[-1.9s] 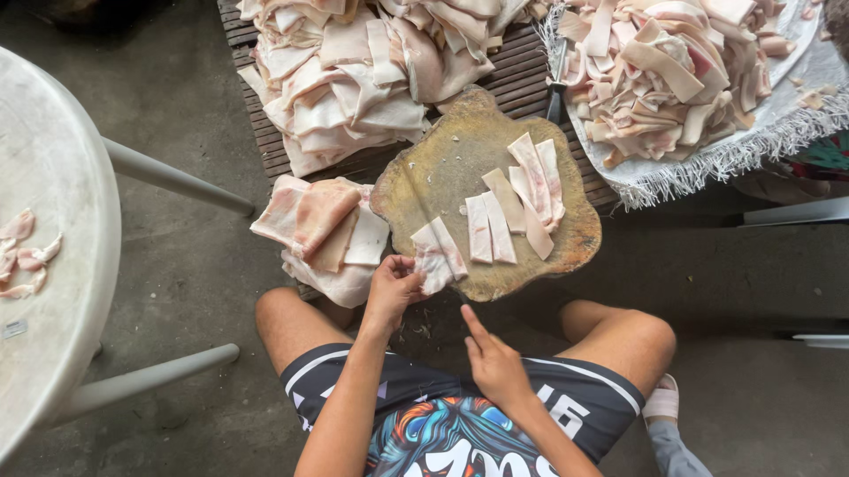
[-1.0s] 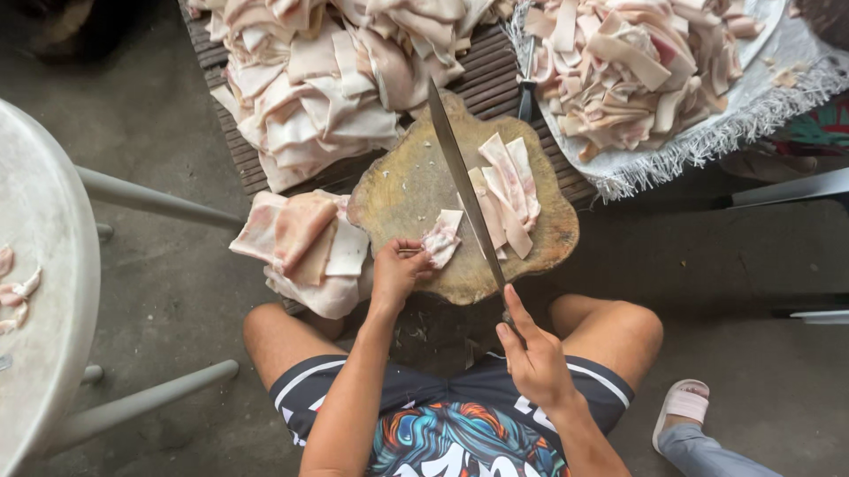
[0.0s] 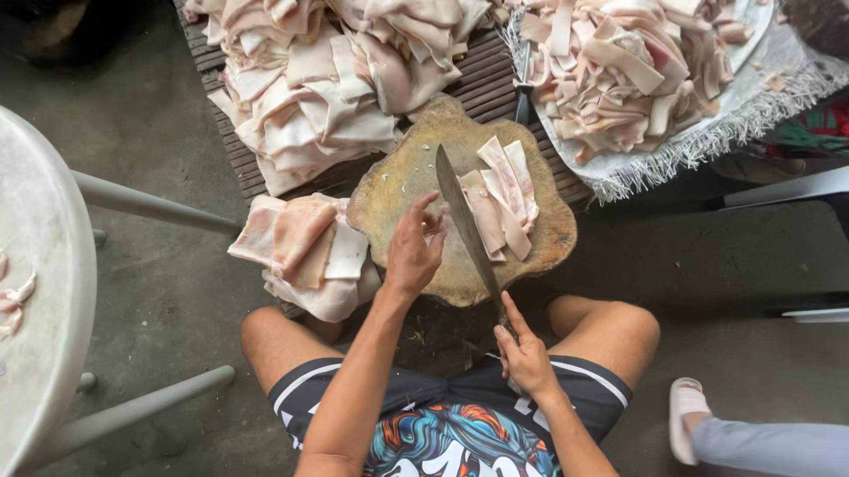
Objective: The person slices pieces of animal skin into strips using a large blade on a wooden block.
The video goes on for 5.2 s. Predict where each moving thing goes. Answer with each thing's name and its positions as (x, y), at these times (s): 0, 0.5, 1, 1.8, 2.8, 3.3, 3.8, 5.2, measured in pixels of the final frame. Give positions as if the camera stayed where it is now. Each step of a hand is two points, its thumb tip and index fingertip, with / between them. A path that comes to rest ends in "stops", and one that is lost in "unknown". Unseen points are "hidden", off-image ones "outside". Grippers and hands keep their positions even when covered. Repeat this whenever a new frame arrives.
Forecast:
large machete blade: (472, 236) (475, 243) (452, 190) (439, 253) (436, 236) (463, 211) (430, 208) (510, 246)
small skin scrap: (435, 223) (436, 259) (436, 259) (435, 259) (421, 257) (425, 260) (423, 256) (447, 228)
left hand: (442, 240)/(435, 206) (440, 281)/(438, 270) (382, 262)/(382, 257) (425, 255)/(417, 250) (406, 265)/(406, 263) (408, 267)/(408, 260) (406, 270)/(402, 263) (435, 227)/(440, 221)
right hand: (498, 339)/(506, 300) (501, 339)/(510, 302) (499, 372)/(512, 338) (489, 360)/(486, 323) (483, 354)/(485, 313) (491, 382)/(510, 342) (483, 369)/(493, 327) (520, 363)/(534, 320)

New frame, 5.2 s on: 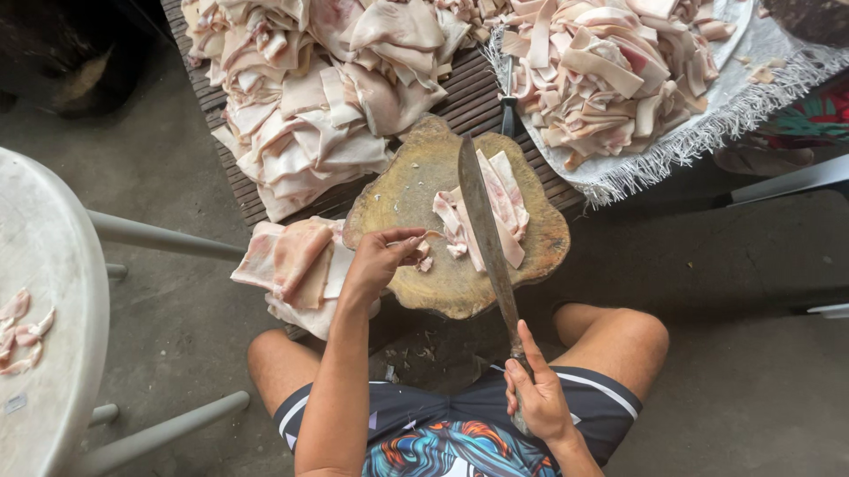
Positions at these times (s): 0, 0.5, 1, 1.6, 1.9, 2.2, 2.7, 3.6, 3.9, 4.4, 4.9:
large machete blade: (491, 252) (419, 261) (408, 270) (393, 276) (472, 233) (531, 234) (527, 235) (573, 242) (575, 239) (549, 213) (552, 196)
small skin scrap: (424, 240) (399, 259) (391, 271) (385, 275) (410, 251) hidden hidden hidden hidden hidden hidden
bunch of skin strips: (486, 212) (486, 212) (486, 212) (486, 212) (486, 212) (486, 212) (486, 212) (499, 203) (492, 204) (464, 227) (472, 153)
left hand: (415, 240)/(421, 234) (386, 268)/(385, 262) (383, 275)/(382, 272) (373, 277)/(372, 276) (413, 258)/(403, 249) (466, 254)/(455, 240) (437, 226)/(439, 211) (532, 212)/(455, 193) (487, 222)/(453, 195) (457, 234)/(455, 211) (480, 173)/(472, 164)
right hand: (509, 369)/(521, 324) (467, 372)/(469, 335) (454, 368)/(452, 326) (449, 370)/(443, 330) (502, 362)/(512, 317) (535, 361)/(553, 321) (533, 349)/(549, 311) (553, 338)/(579, 305) (554, 337)/(581, 303) (539, 316)/(562, 281) (546, 285)/(566, 258)

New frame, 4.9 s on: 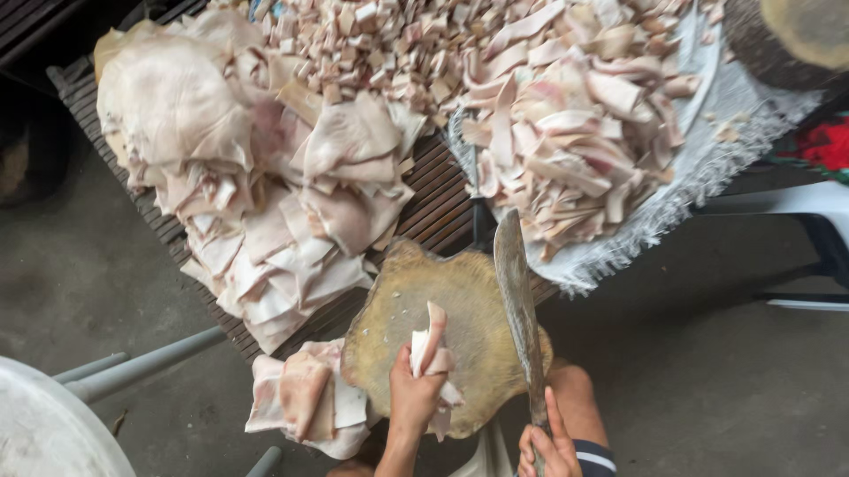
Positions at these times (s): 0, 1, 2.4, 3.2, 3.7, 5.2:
large machete blade: (521, 318) (488, 343) (514, 394) (503, 379) (487, 389) (509, 407)
pinkish skin sheet: (305, 395) (301, 389) (341, 451) (328, 416) (325, 423) (473, 454)
left hand: (445, 360)/(434, 341) (336, 380)/(315, 367) (464, 414)/(454, 402) (347, 435)/(304, 428) (343, 461)/(327, 446) (466, 454)/(454, 406)
right hand: (536, 437)/(550, 392) (520, 447)/(525, 401) (544, 476)/(547, 431) (541, 464)/(541, 418) (530, 468)/(524, 425) (540, 476)/(537, 430)

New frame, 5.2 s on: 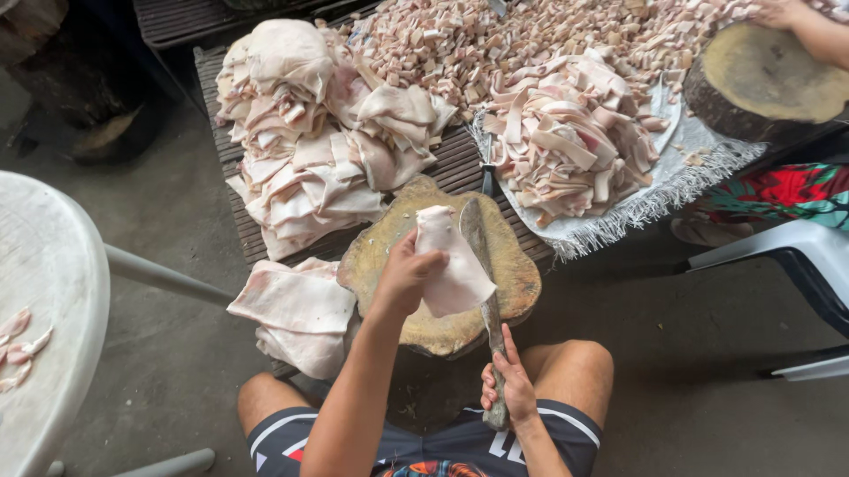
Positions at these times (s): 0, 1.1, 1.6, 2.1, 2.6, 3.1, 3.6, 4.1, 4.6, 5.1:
large machete blade: (486, 291) (429, 228) (431, 258) (402, 273) (415, 281) (425, 242) (431, 218) (412, 286) (437, 261) (408, 273)
pinkish skin sheet: (451, 262) (400, 301) (388, 294) (399, 299) (401, 306) (394, 299) (397, 304) (386, 305) (394, 294) (394, 289)
left hand: (445, 257)/(444, 226) (363, 291)/(368, 279) (363, 288)/(370, 282) (370, 283)/(376, 279) (376, 287)/(381, 281) (369, 287)/(373, 282) (372, 289)/(377, 285) (365, 288)/(364, 281) (375, 303)/(360, 290) (364, 310)/(360, 298)
right hand: (500, 355)/(505, 324) (475, 362)/(479, 320) (470, 357)/(470, 325) (433, 348)/(431, 313) (455, 368)/(451, 334) (464, 369)/(468, 331) (481, 383)/(488, 340) (462, 375)/(460, 339) (470, 356)/(472, 319) (447, 362)/(444, 326)

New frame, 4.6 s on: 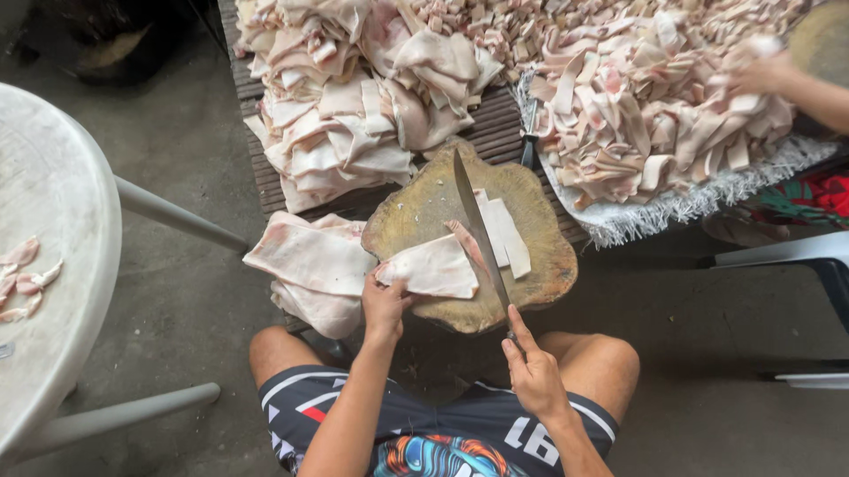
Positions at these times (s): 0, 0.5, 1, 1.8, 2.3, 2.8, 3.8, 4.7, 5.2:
large machete blade: (480, 238) (450, 248) (478, 206) (464, 242) (446, 246) (517, 183) (581, 239) (561, 244) (569, 251)
pinkish skin sheet: (428, 268) (429, 262) (425, 261) (433, 259) (428, 249) (428, 249) hidden hidden hidden
small bunch of skin strips: (497, 235) (497, 235) (497, 235) (492, 232) (486, 221) (486, 221) (509, 203) (519, 192) (511, 222)
left hand: (407, 276)/(392, 260) (394, 281)/(390, 268) (394, 279)/(394, 277) (403, 241)/(409, 232) (365, 242)/(363, 235) (365, 248)/(361, 243) (515, 239)/(476, 196) (481, 221)/(496, 200) (487, 241)/(488, 226)
right hand: (508, 341)/(512, 303) (484, 345)/(487, 308) (494, 361)/(509, 333) (496, 347)/(501, 308) (490, 339)/(488, 305) (516, 371)/(549, 344) (564, 347)/(586, 313) (546, 350)/(567, 319) (553, 360)/(576, 327)

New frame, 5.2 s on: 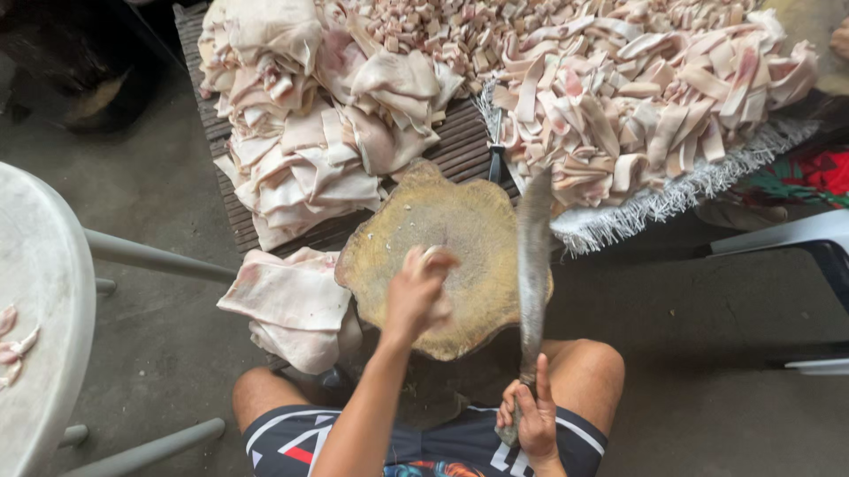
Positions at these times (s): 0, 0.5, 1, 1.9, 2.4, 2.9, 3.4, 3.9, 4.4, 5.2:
large machete blade: (532, 278) (543, 284) (437, 302) (482, 297) (427, 285) (456, 257) (461, 225) (452, 243) (426, 274) (419, 296)
pale rectangular skin sheet: (285, 290) (285, 290) (295, 294) (395, 292) (396, 308) (400, 302) (394, 310) stops
left hand: (440, 280)/(442, 263) (393, 257)/(396, 244) (272, 302)/(254, 311) (330, 306)/(330, 302) (344, 315)/(343, 309) (347, 325)/(346, 307) (349, 331)/(347, 314) (358, 325)/(355, 308) (364, 322)/(362, 313) (376, 306)/(374, 294)
right hand: (523, 394)/(544, 357) (529, 397)/(552, 361) (466, 386)/(471, 346) (491, 384)/(503, 348) (448, 388)/(454, 348) (466, 394)/(475, 365) (477, 414)/(491, 375) (481, 382)/(488, 341) (454, 380)/(459, 340) (458, 392)/(459, 352)

